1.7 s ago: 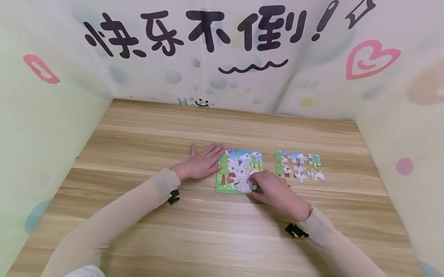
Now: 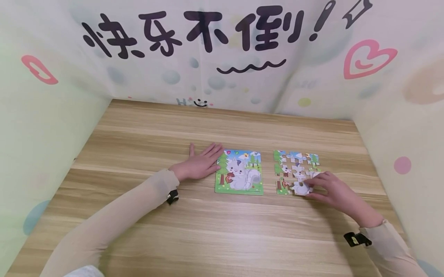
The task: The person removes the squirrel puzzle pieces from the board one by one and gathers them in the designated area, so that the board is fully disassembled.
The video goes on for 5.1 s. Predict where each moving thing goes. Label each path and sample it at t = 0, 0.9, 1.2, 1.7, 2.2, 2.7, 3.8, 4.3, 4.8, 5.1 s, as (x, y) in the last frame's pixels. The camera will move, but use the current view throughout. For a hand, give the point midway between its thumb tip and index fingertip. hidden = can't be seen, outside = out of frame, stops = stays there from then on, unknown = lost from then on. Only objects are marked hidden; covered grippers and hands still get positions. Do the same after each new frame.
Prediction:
right hand: (305, 190) (305, 190) (306, 191) (300, 188) (276, 181) (257, 181) (251, 182) (251, 182) (253, 183) (255, 183)

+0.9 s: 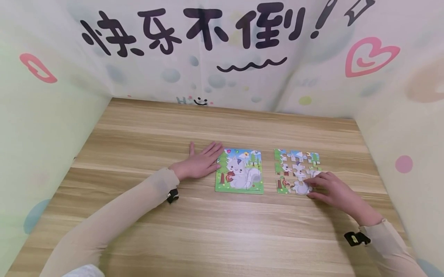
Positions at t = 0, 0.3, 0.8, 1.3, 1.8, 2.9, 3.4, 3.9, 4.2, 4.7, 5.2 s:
green corner puzzle piece with squirrel tail: (255, 183) (255, 183) (255, 183) (255, 183) (255, 183) (254, 181) (253, 180) (253, 180) (255, 181) (269, 185) (300, 184)
right hand: (306, 189) (306, 190) (300, 186) (277, 180) (257, 180) (251, 181) (252, 181) (253, 181) (256, 182) (271, 185) (299, 184)

